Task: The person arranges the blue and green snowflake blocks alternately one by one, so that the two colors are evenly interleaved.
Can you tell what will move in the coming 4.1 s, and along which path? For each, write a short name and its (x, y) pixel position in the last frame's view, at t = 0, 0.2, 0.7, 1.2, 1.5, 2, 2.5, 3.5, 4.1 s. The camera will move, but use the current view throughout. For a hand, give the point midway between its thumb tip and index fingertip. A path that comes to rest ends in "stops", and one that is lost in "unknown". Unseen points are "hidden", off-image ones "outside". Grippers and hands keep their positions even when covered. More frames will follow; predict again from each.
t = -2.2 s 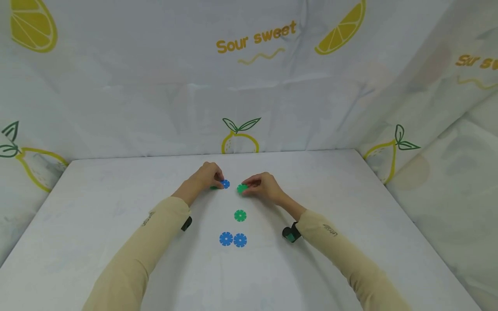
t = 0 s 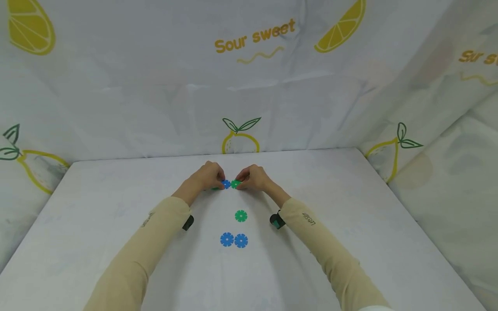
blue snowflake block: (241, 241) (241, 241) (241, 241) (241, 241) (241, 241) (241, 241) (241, 241) (244, 249) (247, 255)
left hand: (229, 185) (230, 185) (230, 185) (236, 183) (239, 183) stops
right hand: (242, 185) (242, 184) (242, 184) (246, 182) (249, 188) (249, 209) (248, 234) (245, 244) (251, 255)

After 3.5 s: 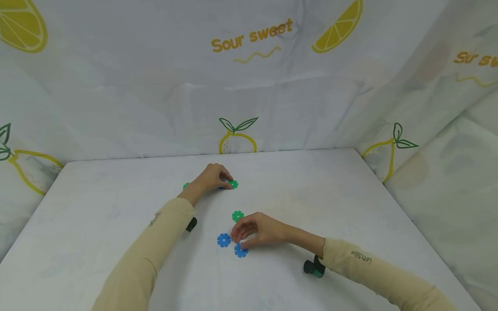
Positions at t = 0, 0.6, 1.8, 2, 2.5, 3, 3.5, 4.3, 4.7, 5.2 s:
blue snowflake block: (241, 250) (244, 256) (253, 224) (257, 215) (261, 202) (257, 188) (249, 182) (244, 182) stops
right hand: (242, 245) (248, 256) (261, 223) (265, 215) (269, 201) (265, 189) (257, 181) (251, 182) stops

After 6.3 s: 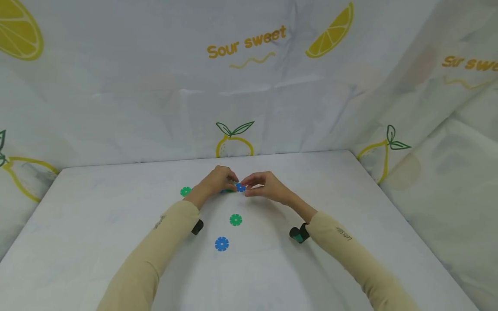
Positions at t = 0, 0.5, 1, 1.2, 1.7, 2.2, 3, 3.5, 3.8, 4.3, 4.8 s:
green snowflake block: (236, 219) (236, 219) (236, 219) (236, 219) (236, 219) (236, 221) (237, 224) (237, 224) (238, 223) (250, 216) (268, 204)
right hand: (249, 190) (243, 219) (226, 240) (230, 233) (246, 215) (240, 218) (242, 223) (243, 226) (244, 224) (257, 217) (276, 206)

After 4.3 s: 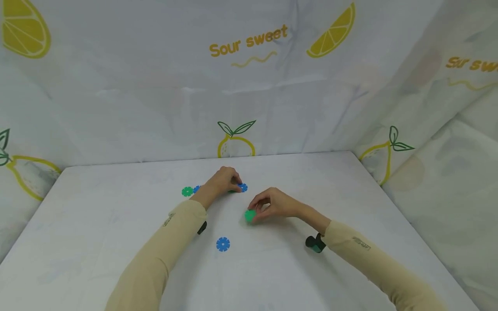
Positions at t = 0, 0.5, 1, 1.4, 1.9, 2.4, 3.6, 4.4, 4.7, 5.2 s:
green snowflake block: (251, 216) (269, 204) (272, 198) (269, 190) (265, 184) (258, 184) (252, 187) stops
left hand: (247, 188) (247, 188) (247, 188) (247, 188) (247, 188) (246, 188) (247, 188) (252, 186) (258, 187) (258, 187)
right hand: (257, 217) (276, 206) (280, 199) (277, 191) (272, 184) (265, 183) (260, 187) (263, 179) (267, 186) (242, 235)

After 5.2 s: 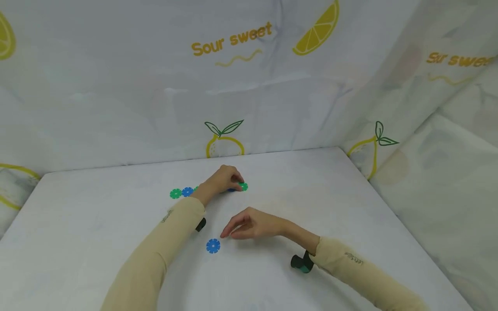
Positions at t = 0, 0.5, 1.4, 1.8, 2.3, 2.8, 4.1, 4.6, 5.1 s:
blue snowflake block: (213, 245) (220, 254) (228, 256) (228, 257) (229, 257) (236, 245) (261, 195) (259, 187) (260, 187)
right hand: (233, 237) (217, 253) (233, 255) (234, 257) (237, 257) (244, 246) (271, 197) (268, 187) (268, 188)

